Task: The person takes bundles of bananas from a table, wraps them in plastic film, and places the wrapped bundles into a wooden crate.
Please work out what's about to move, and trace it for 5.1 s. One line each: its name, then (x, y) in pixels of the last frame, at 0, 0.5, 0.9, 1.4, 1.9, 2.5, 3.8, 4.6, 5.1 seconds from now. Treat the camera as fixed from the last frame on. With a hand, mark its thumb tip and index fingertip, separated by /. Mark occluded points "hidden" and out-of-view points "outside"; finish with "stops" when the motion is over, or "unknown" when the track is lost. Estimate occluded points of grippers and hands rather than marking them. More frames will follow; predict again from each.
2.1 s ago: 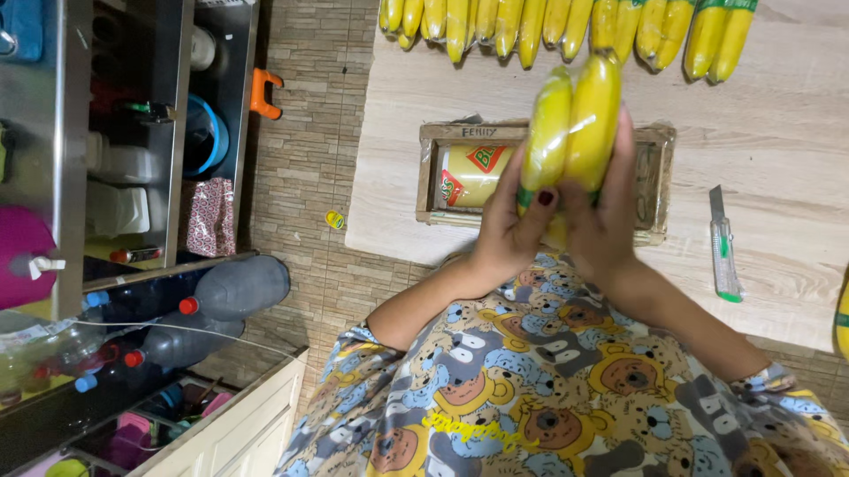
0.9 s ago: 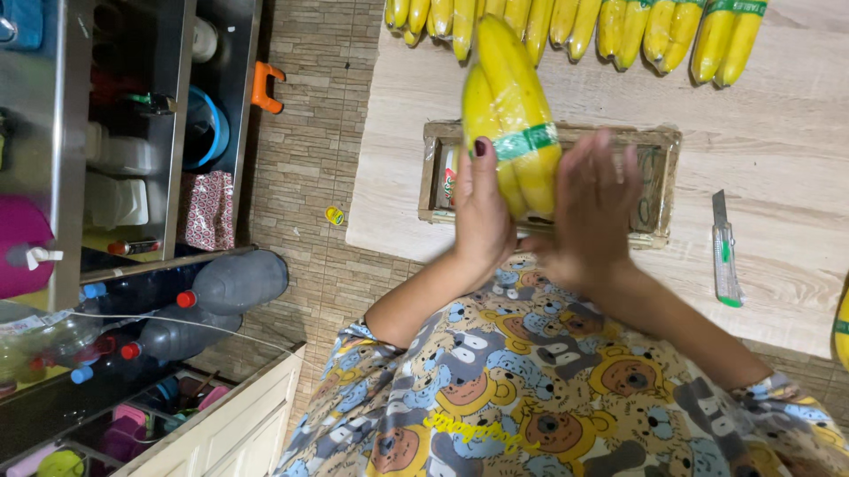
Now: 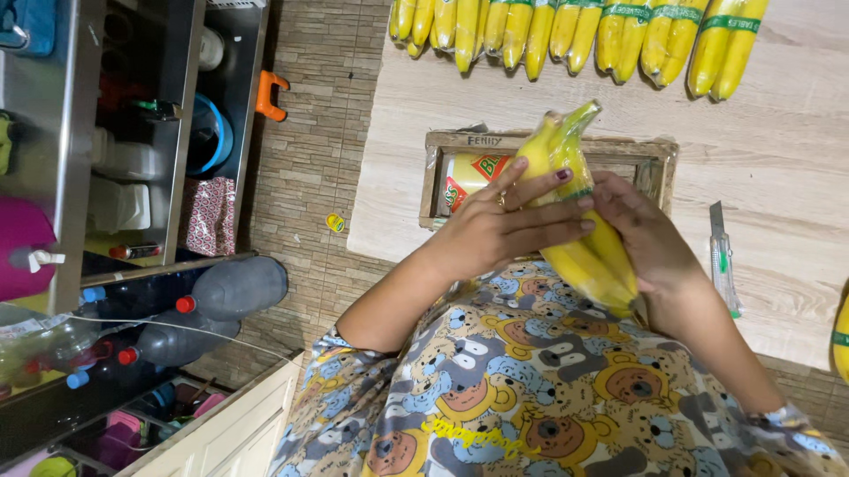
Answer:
wrapped banana bundle with green band: (576, 212) (574, 192) (564, 206) (548, 215) (537, 221) (532, 219) (538, 180) (525, 187) (525, 183)
left hand: (551, 236)/(584, 226) (498, 191)/(518, 151) (547, 180)/(539, 126) (578, 205)/(520, 120) (571, 190)/(522, 128) (538, 164)/(526, 145) outside outside outside
right hand: (598, 195)/(578, 185) (606, 195)/(588, 167) (576, 219)/(578, 169) (560, 237)/(573, 174) (545, 238)/(551, 180) (534, 240)/(550, 183) (542, 172)/(551, 155) (529, 188)/(542, 164) (529, 187)/(546, 158)

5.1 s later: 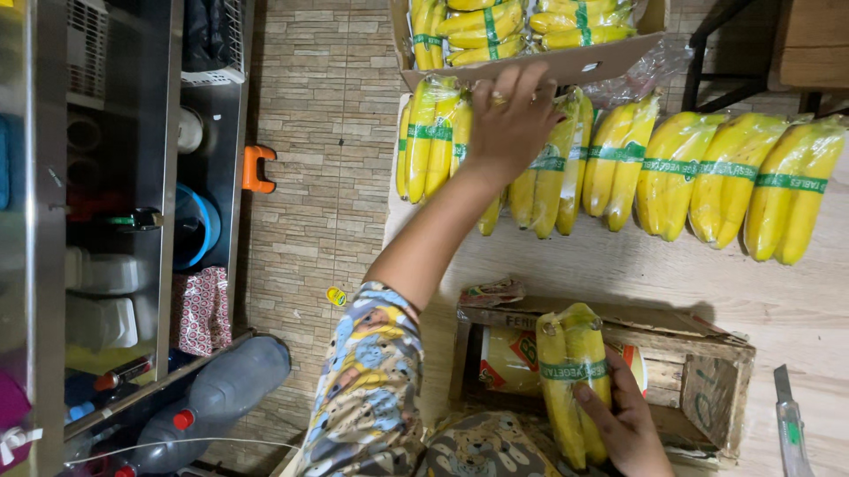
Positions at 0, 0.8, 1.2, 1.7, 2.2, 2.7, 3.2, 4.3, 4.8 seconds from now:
wrapped banana bundle with green band: (574, 379) (585, 381) (587, 382) (609, 394) (611, 391) (649, 340) (614, 162) (616, 173) (616, 173)
wrapped banana bundle with green band: (791, 189) (791, 189) (791, 189) (791, 189) (791, 189) (791, 189) (791, 189) (783, 179) (848, 339)
left hand: (563, 122)/(549, 85) (566, 117)/(556, 98) (652, 128)/(654, 100) (594, 109)/(621, 95) (603, 119)/(627, 98) (594, 142)/(609, 89) (512, 273)/(519, 251) (530, 356)/(543, 337) (639, 417)/(673, 398)
right hand: (581, 390)/(594, 343) (588, 390)/(598, 348) (590, 393)/(600, 349) (606, 402)/(619, 355) (608, 400)/(621, 353) (649, 342)/(652, 310) (596, 160)/(627, 142) (732, 218)/(821, 186) outside/(822, 357)

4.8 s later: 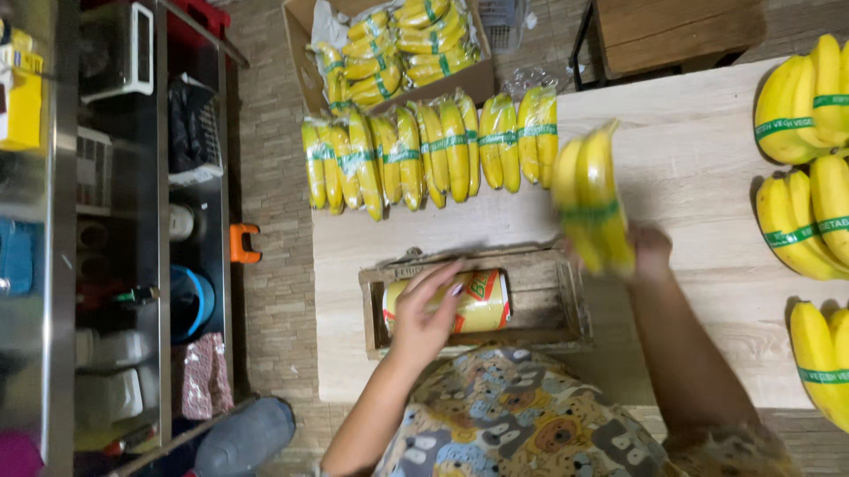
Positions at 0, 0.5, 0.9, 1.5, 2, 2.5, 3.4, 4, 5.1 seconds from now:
wrapped banana bundle with green band: (592, 203) (532, 371) (479, 392) (474, 358) (478, 340) (480, 389) (458, 405) (464, 360) (502, 131)
left hand: (456, 290)/(461, 262) (509, 384)/(512, 359) (470, 409)/(462, 360) (433, 340)/(434, 329) (483, 338)/(413, 293) (506, 386)/(510, 357) (503, 432)/(492, 381) (479, 385)/(465, 327) (519, 147)/(468, 106)
right hand: (612, 237)/(581, 220) (597, 419)/(526, 372) (520, 453)/(476, 388) (497, 370)/(493, 321) (492, 350)/(510, 325) (478, 349)/(473, 335) (483, 450)/(461, 357) (471, 381)/(477, 305) (518, 176)/(568, 122)

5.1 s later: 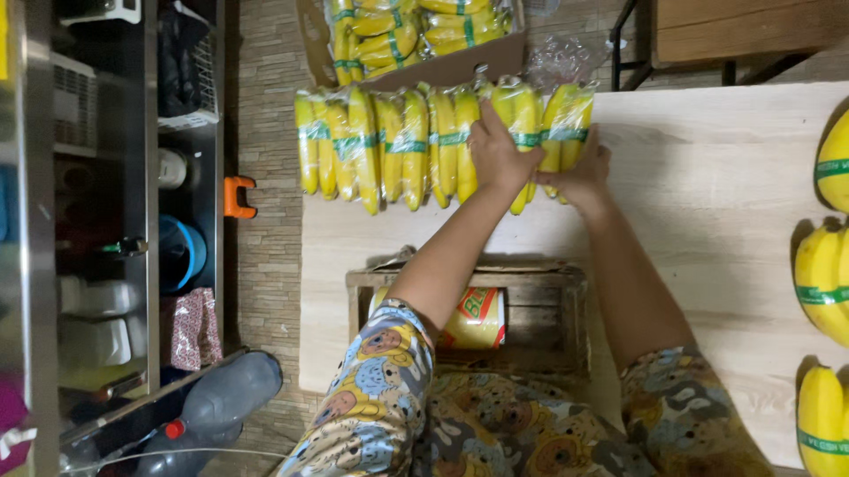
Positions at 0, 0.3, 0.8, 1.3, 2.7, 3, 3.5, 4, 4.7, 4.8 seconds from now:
wrapped banana bundle with green band: (519, 133) (509, 128) (500, 149) stops
wrapped banana bundle with green band: (568, 133) (576, 135) (560, 308) (505, 378) (467, 464) (463, 473) (473, 460) (431, 330) (456, 171) (450, 166)
left hand: (536, 154)/(484, 99) (528, 137)/(487, 97) (536, 305)/(564, 224) (469, 471)/(439, 346) (449, 449)/(456, 384) (445, 448)/(462, 399) (445, 440)/(469, 407) (415, 315)/(413, 276) (434, 241)/(429, 206) (418, 234)/(414, 201)
right hand: (530, 180)/(596, 124) (558, 169)/(573, 144) (536, 389)/(540, 255) (478, 466)/(492, 343) (435, 441)/(489, 413) (446, 454)/(498, 398) (507, 399)/(507, 382) (448, 438)/(451, 368) (445, 233)/(495, 170) (438, 226)/(480, 164)

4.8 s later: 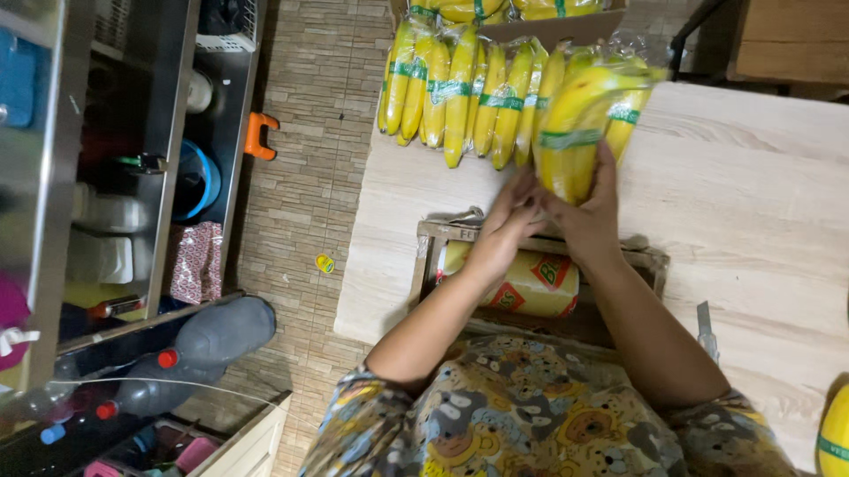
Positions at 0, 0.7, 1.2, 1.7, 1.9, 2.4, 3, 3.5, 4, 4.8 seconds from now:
wrapped banana bundle with green band: (574, 135) (666, 121) (650, 164) stops
yellow roll of plastic film: (517, 281) (517, 281) (517, 281) (503, 278) (506, 279) (495, 280) (513, 272) stops
left hand: (534, 198)/(525, 165) (475, 246)/(481, 219) (426, 248)/(424, 226) (457, 303)/(458, 287) (474, 298)/(470, 274) (477, 283)/(476, 282) (458, 300)/(467, 263) (460, 291)/(463, 263) (473, 301)/(468, 263) (475, 304)/(474, 302)
right hand: (540, 195)/(601, 140) (632, 141)/(652, 124) (658, 201)/(690, 180) (550, 303)/(590, 270) (547, 305)/(603, 264) (500, 290)/(499, 276) (489, 274)/(497, 273) (459, 299)/(463, 298) (463, 298)/(463, 287) (501, 303)/(514, 298)

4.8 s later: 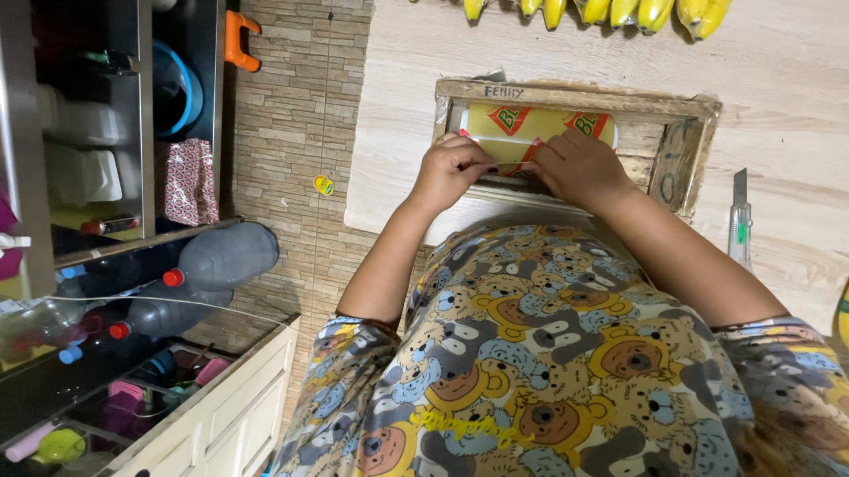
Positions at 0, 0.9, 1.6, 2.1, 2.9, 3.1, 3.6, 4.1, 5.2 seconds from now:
yellow roll of plastic film: (537, 138) (531, 120) (525, 146) stops
small banana bundle with green band: hidden outside outside outside (706, 164) (576, 160) (547, 202) (564, 190) (615, 189)
left hand: (495, 167)/(494, 164) (537, 166)/(546, 141) (542, 219)/(568, 213) (544, 241)/(578, 235) (542, 273)/(564, 268) (535, 274)/(562, 271) (574, 183)/(557, 173) (545, 180)/(528, 186) (481, 154)/(487, 141)
right hand: (524, 163)/(539, 158) (530, 164)/(530, 152) (799, 301)/outside (807, 308)/outside (699, 237)/(689, 170) (607, 204)/(580, 149) (589, 239)/(581, 213) (600, 230)/(548, 174) (558, 243)/(526, 189)

